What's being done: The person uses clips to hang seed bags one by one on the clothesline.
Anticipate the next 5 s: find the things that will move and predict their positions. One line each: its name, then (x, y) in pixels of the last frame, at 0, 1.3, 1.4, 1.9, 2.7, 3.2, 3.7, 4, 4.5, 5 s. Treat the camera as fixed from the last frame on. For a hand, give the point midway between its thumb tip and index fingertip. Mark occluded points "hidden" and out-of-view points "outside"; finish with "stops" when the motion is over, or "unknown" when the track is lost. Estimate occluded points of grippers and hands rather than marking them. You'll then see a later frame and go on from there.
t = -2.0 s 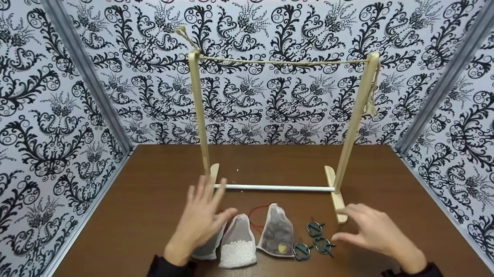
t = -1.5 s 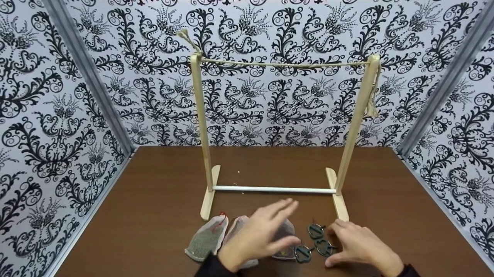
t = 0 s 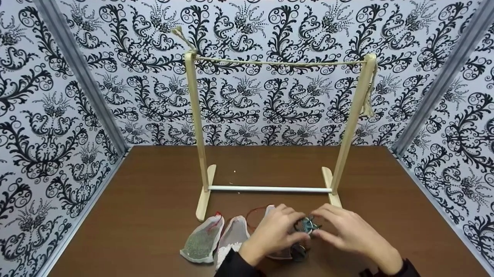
green ring clip: (307, 225) (298, 216) (297, 215) (305, 201) (308, 199) (308, 200) (309, 201) (309, 200) (310, 199) (313, 198)
left hand: (310, 229) (298, 217) (298, 216) (277, 205) (271, 218) (266, 220) (271, 226) (272, 230) (273, 226) (275, 207)
right hand: (313, 226) (303, 218) (304, 216) (315, 206) (319, 205) (319, 203) (320, 203) (320, 202) stops

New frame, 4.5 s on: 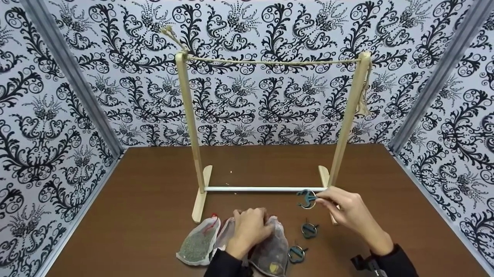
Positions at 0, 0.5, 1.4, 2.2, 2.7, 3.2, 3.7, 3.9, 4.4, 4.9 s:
mesh bag of dark seeds: (272, 249) (274, 233) (275, 226) (285, 168) (294, 133) (299, 123) (303, 119) (310, 114) (316, 103) (311, 107)
green ring clip: (306, 199) (309, 198) (312, 194) (328, 151) (321, 114) (325, 98) (325, 93) (330, 85) (331, 67) (327, 68)
left hand: (269, 226) (271, 208) (276, 204) (287, 150) (297, 113) (304, 99) (311, 93) (318, 88) (320, 73) (317, 76)
right hand: (318, 201) (319, 201) (322, 197) (341, 156) (334, 123) (337, 107) (338, 102) (343, 94) (344, 75) (338, 71)

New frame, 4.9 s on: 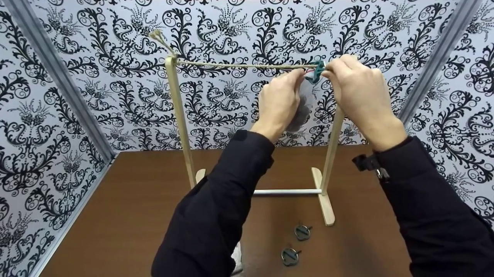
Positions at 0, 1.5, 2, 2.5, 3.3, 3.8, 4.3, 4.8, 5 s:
mesh bag of dark seeds: (300, 110) (304, 114) (305, 119) stops
green ring clip: (316, 72) (313, 83) stops
green ring clip: (302, 232) (302, 232) (302, 232) (302, 232) (302, 232) (302, 232) (297, 234) (292, 236) (290, 233)
left hand: (307, 79) (305, 90) (297, 110) (286, 131) (279, 182) (292, 218) (295, 235) (295, 242) (295, 238)
right hand: (326, 74) (315, 110) (314, 129) (316, 146) (305, 199) (307, 226) (304, 237) (300, 239) (299, 236)

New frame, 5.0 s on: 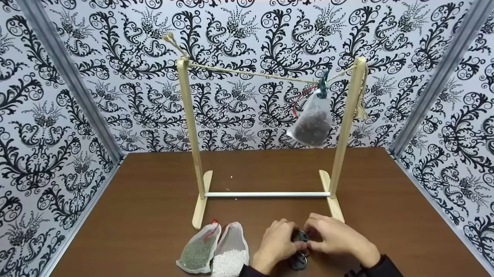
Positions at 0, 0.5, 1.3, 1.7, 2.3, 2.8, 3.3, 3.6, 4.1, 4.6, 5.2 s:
green ring clip: (300, 237) (294, 225) (295, 224) (293, 224) (295, 224) (296, 224) (298, 220) (297, 221) stops
left hand: (304, 241) (297, 228) (297, 226) (297, 229) (300, 229) (300, 227) (281, 215) (247, 216) (233, 232) (230, 232) (228, 232)
right hand: (308, 240) (302, 226) (303, 225) (302, 226) (303, 228) (304, 226) (306, 223) (306, 224) stops

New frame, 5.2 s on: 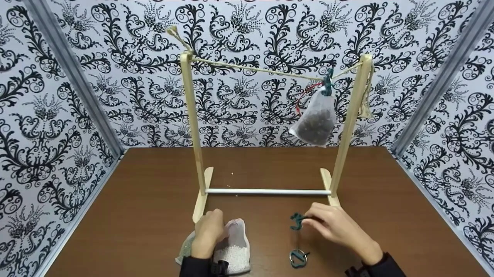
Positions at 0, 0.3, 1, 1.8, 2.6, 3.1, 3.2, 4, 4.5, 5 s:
mesh bag of white seeds: (235, 249) (236, 246) (241, 248) (254, 204) (280, 165) (285, 143) (285, 135) (287, 103) (285, 106) (283, 108)
green ring clip: (297, 222) (297, 221) (298, 221) (300, 196) (294, 150) (300, 121) (299, 113) (302, 73) (299, 77) (296, 79)
left hand: (228, 228) (228, 227) (236, 237) (254, 194) (275, 152) (281, 129) (281, 122) (285, 85) (281, 90) (280, 94)
right hand: (305, 224) (306, 224) (305, 223) (309, 204) (304, 159) (307, 131) (308, 123) (312, 80) (310, 78) (305, 81)

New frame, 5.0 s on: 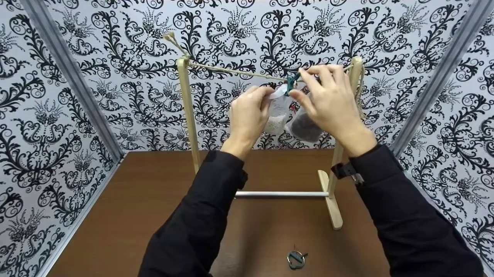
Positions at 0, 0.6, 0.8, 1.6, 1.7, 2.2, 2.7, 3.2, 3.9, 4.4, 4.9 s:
green ring clip: (295, 259) (295, 259) (295, 259) (295, 259) (295, 259) (295, 259) (293, 260) (286, 251) (282, 235) stops
left hand: (275, 97) (275, 109) (274, 113) (271, 192) (272, 201) (280, 227) (288, 255) (286, 257) (286, 240) stops
right hand: (299, 84) (299, 100) (302, 115) (303, 211) (304, 221) (300, 247) (301, 257) (298, 251) (295, 239) stops

